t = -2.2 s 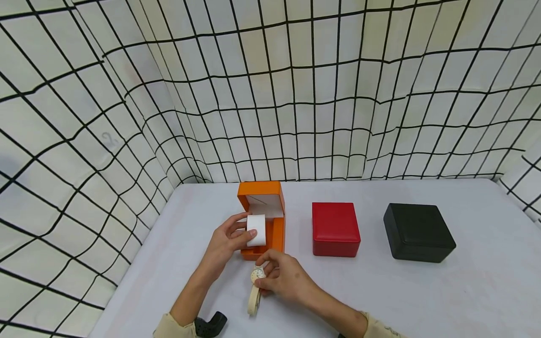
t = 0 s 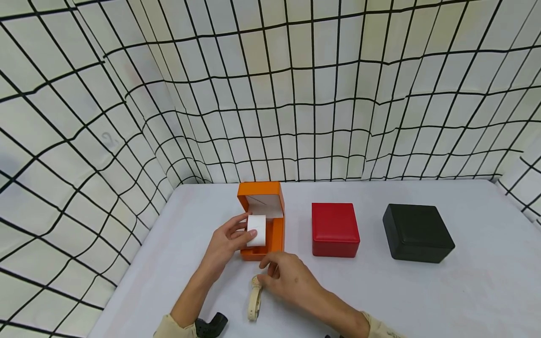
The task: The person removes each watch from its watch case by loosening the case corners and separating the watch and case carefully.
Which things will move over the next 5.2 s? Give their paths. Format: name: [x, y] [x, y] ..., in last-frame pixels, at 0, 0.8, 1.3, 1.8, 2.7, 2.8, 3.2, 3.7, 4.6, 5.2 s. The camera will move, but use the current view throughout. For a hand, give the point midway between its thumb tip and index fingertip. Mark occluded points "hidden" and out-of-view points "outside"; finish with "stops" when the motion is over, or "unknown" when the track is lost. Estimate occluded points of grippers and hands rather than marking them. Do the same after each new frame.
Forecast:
left hand: [243, 223] [241, 224] [244, 223] [247, 225] [247, 231] stops
right hand: [249, 274] [253, 238] [254, 233] [258, 231] [259, 234] stops

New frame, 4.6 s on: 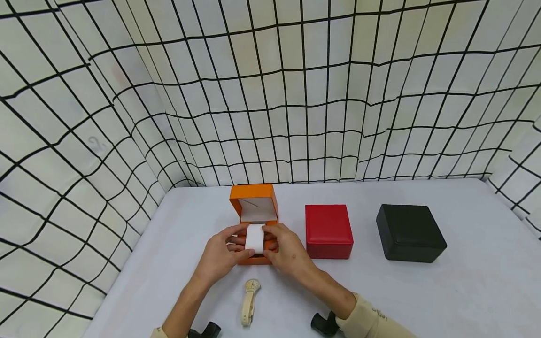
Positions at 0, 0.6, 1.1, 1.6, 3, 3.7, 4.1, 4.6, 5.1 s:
left hand: [242, 238] [240, 238] [241, 240] [241, 241] [261, 232] [277, 238] [285, 242] [291, 246] [292, 247]
right hand: [252, 241] [251, 240] [252, 242] [253, 243] [275, 221] [294, 217] [306, 217] [316, 215] [322, 217]

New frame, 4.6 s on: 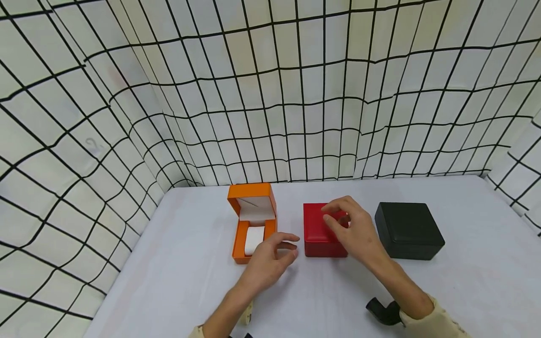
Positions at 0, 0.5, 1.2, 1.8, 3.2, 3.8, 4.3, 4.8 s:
left hand: [289, 245] [290, 246] [293, 247] [298, 247] [300, 242] stops
right hand: [313, 214] [320, 216] [325, 218] [323, 222] stops

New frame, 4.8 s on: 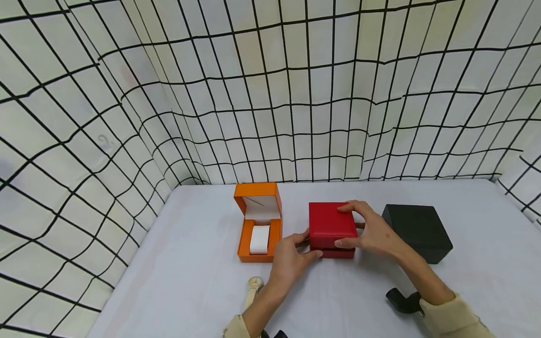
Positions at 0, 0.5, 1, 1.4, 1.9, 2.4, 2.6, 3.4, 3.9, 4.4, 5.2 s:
right hand: [326, 225] [325, 222] [326, 218] [326, 216] [326, 210] [326, 210] [326, 208] [324, 201] [323, 196] [325, 192] [326, 184]

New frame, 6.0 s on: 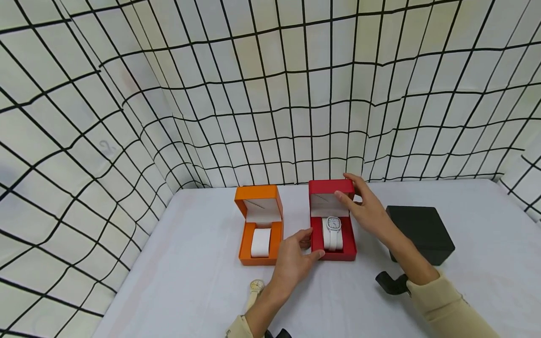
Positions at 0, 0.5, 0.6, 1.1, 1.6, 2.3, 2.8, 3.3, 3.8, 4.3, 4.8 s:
right hand: [330, 185] [336, 197] [337, 200] [336, 211] [328, 222] [323, 224] [323, 225] [321, 229] [320, 231] stops

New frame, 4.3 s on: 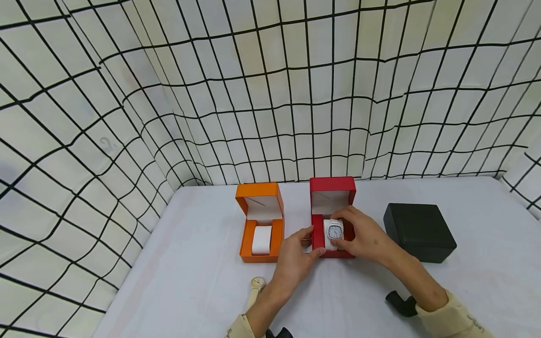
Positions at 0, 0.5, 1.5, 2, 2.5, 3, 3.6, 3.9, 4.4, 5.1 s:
left hand: [308, 237] [308, 237] [308, 237] [308, 238] [308, 238] [303, 236] [312, 221] [315, 223] [314, 219] [316, 223]

